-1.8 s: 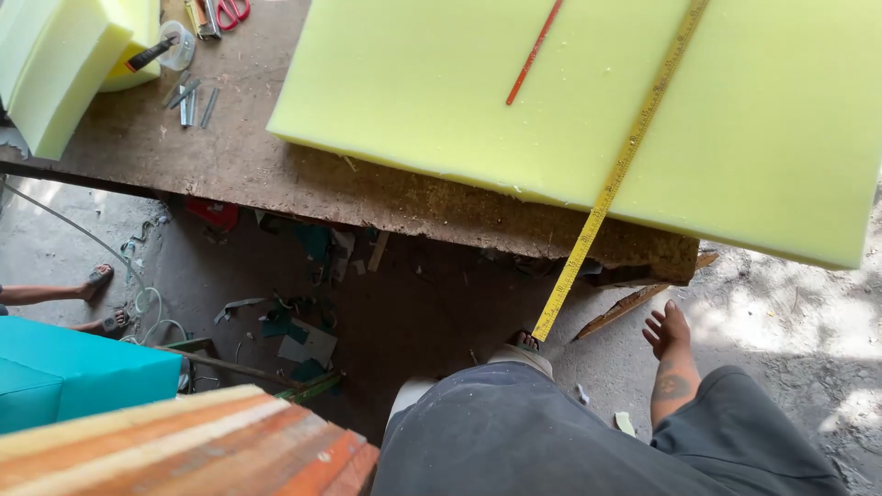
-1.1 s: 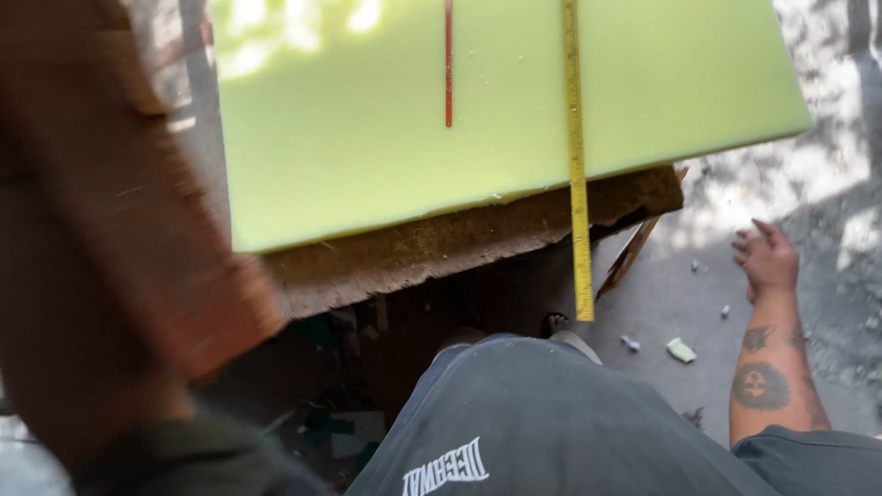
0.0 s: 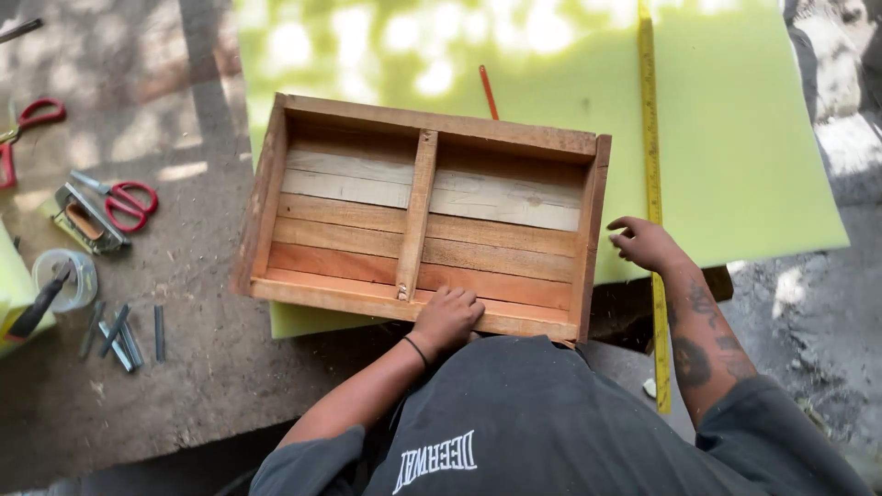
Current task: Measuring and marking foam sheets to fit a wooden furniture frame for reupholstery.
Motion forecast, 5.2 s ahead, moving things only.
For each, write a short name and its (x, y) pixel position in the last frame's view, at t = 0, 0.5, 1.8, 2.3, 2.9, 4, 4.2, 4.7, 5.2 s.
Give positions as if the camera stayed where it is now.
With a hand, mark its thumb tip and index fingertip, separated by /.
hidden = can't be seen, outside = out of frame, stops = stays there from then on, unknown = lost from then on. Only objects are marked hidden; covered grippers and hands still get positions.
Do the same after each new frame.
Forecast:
wooden slatted frame with center brace: (420, 220) (464, 117) (448, 198) (440, 202) (437, 202) (431, 209) stops
thin red hacksaw blade: (488, 92) hidden (637, 154) (645, 101) (601, 147) (609, 139) (616, 149) (628, 179) (627, 159)
left hand: (474, 333)/(476, 312) (522, 182)/(495, 148) (295, 254)/(286, 242) (296, 277)/(291, 267) (296, 271)/(270, 256) (297, 282)/(285, 264) stops
right hand: (612, 241)/(609, 230) (521, 185)/(523, 187) (605, 193)/(636, 200) (605, 184)/(643, 189) (596, 179)/(623, 190) (607, 173)/(617, 187) (604, 172)/(625, 188) (597, 167)/(630, 182) (591, 173)/(625, 192)

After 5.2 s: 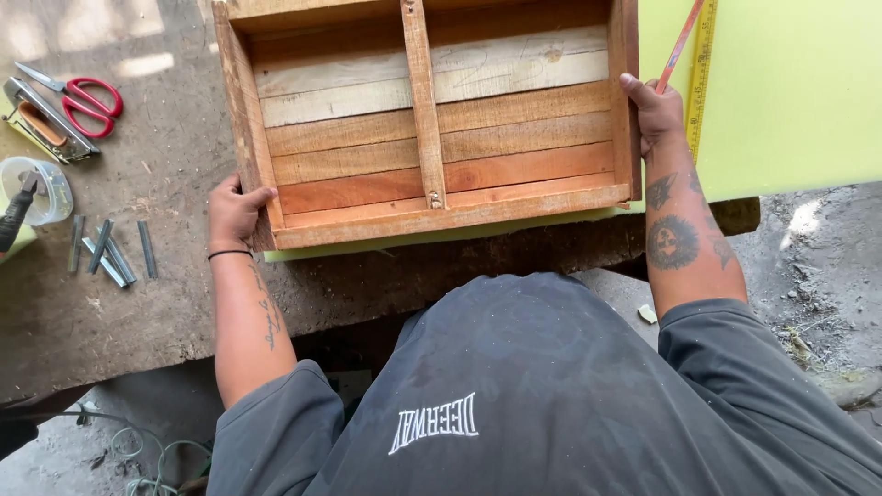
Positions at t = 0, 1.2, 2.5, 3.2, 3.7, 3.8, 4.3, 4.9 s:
thin red hacksaw blade: (681, 41) (769, 48) outside (620, 15) (623, 166) (625, 196) (531, 97) outside
left hand: (273, 188)/(262, 177) (418, 74)/(401, 41) (411, 75)/(392, 37) (415, 66)/(395, 30) (413, 65)/(394, 30) (413, 65)/(393, 30) (420, 66)/(400, 27) (431, 85)/(404, 36)
right hand: (620, 72)/(656, 97) (732, 137)/(718, 117) (617, 86)/(624, 45) (621, 106)/(619, 70) (627, 215)/(627, 181) (627, 245)/(630, 209) (674, 371)/(678, 340) outside

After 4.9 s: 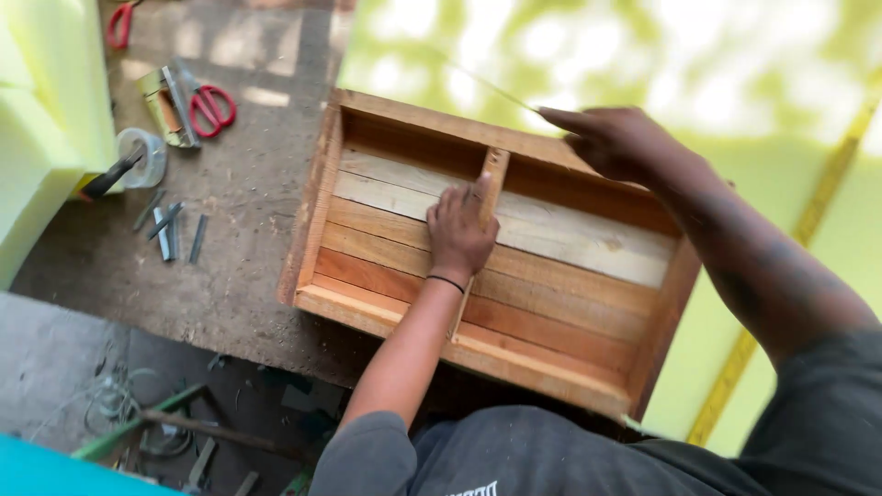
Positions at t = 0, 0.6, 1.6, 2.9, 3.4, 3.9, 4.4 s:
wooden slatted frame with center brace: (489, 255) (492, 239) (490, 252) (472, 239) (473, 229) (517, 226) (393, 221)
thin red hacksaw blade: (489, 85) (327, 74) (547, 131) (829, 204) (698, 433) (717, 455) (740, 482)
left hand: (490, 219)/(483, 173) (495, 218)/(489, 177) (486, 223)/(479, 179) (478, 208)/(456, 176) (489, 234)/(467, 175) (519, 231)/(528, 178) (385, 214)/(360, 157)
right hand: (571, 145)/(540, 117) (395, 91)/(362, 88) (608, 146)/(581, 141) outside (671, 486)/(693, 465) unknown

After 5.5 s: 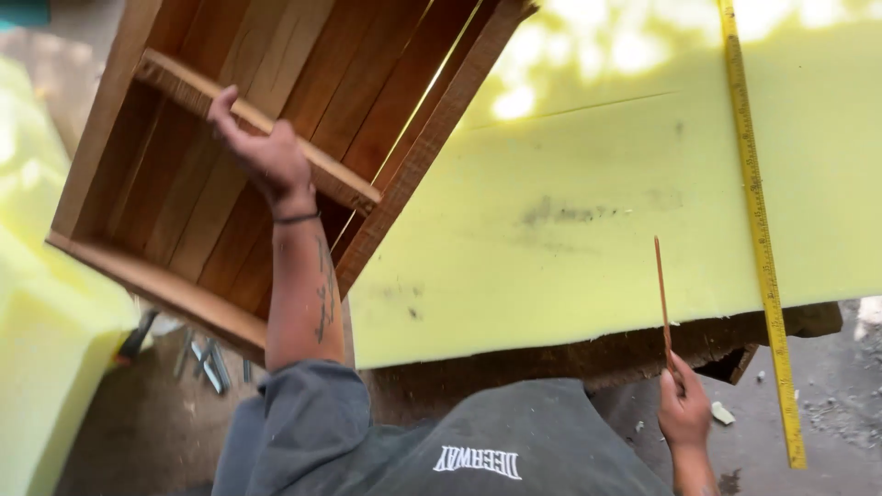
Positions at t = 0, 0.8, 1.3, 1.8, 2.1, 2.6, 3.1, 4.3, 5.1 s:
wooden slatted frame with center brace: (269, 124) (470, 4) (487, 21) stops
thin red hacksaw blade: (663, 300) (638, 249) (361, 150) (381, 160) (361, 162) (539, 133) (583, 126) (681, 195) (672, 186)
left hand: (274, 132)/(237, 93) outside (380, 200)/(353, 189) (384, 200)/(354, 187) (386, 198)/(354, 184) (380, 203)/(350, 187) (373, 201)/(346, 185) (652, 165)/(650, 137) (640, 153)/(633, 124)
right hand: (668, 375)/(671, 356) (664, 309)/(667, 293) (414, 141)/(404, 143) (430, 151)/(423, 157) (417, 153)/(412, 159) (576, 126)/(572, 130) (631, 117)/(626, 120) (691, 263)/(693, 248) (681, 216)/(676, 213)

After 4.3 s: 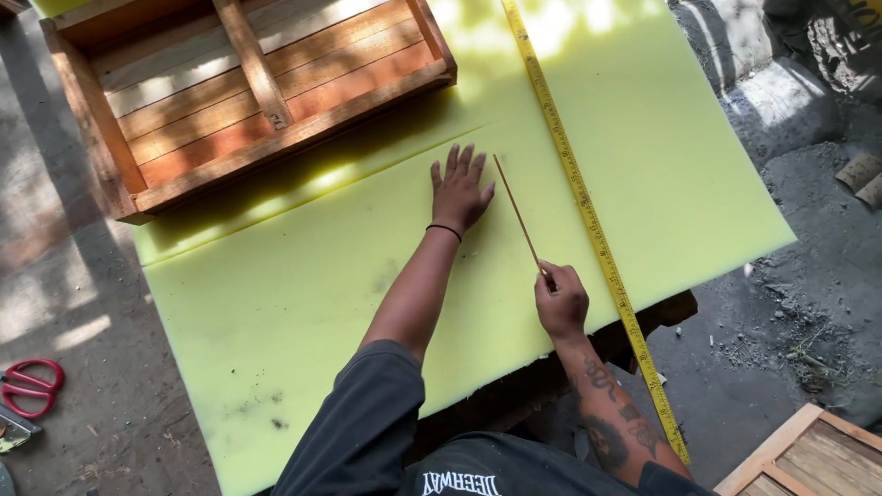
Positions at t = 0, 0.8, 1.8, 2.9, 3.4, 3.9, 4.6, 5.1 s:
wooden slatted frame with center brace: (248, 76) (248, 76) (248, 76) (248, 76) (248, 76) (284, 86) (297, 252) (344, 350)
thin red hacksaw blade: (518, 214) (517, 198) (602, 388) (578, 281) stops
cut rectangular yellow foam piece: hidden hidden (352, 314) (365, 348) (408, 310) stops
left hand: (490, 187)/(482, 159) (478, 176)/(466, 148) (478, 178)/(458, 147) (283, 377)/(252, 364) (154, 233)/(136, 226) (147, 150)/(133, 149) (150, 367)/(137, 340) (194, 388)/(187, 382)
right hand: (544, 277)/(542, 262) (529, 229)/(526, 227) (615, 426)/(614, 418) (544, 287)/(552, 270) (502, 222)/(508, 203) (493, 31)/(506, 43) (560, 247)/(572, 242) (515, 309)/(540, 275)

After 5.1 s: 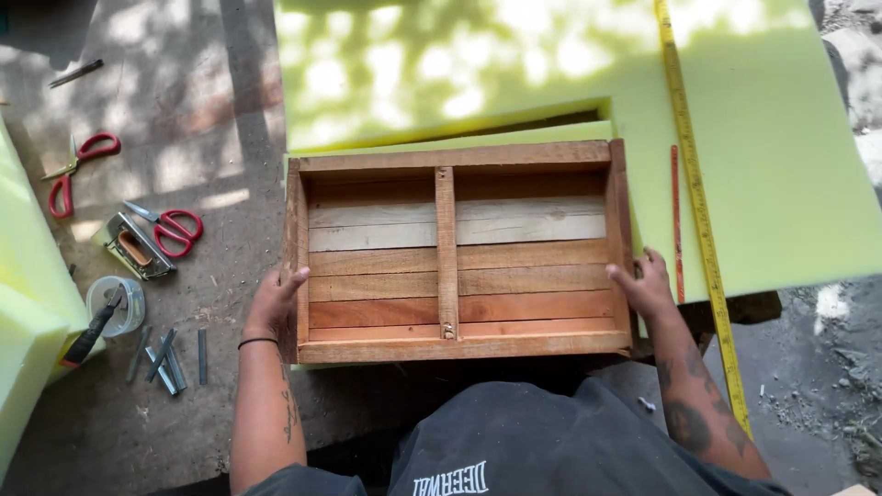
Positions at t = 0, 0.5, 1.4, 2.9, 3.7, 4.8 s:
wooden slatted frame with center brace: (455, 255) (449, 257) outside outside outside hidden
cut rectangular yellow foam piece: (482, 139) (485, 145) outside outside outside hidden
left hand: (302, 270)/(291, 268) (307, 272)/(302, 261) (730, 475)/(768, 467) outside outside (563, 441)/(559, 426)
right hand: (605, 268)/(631, 248) (605, 275)/(615, 251) outside outside outside (705, 310)/(712, 306)

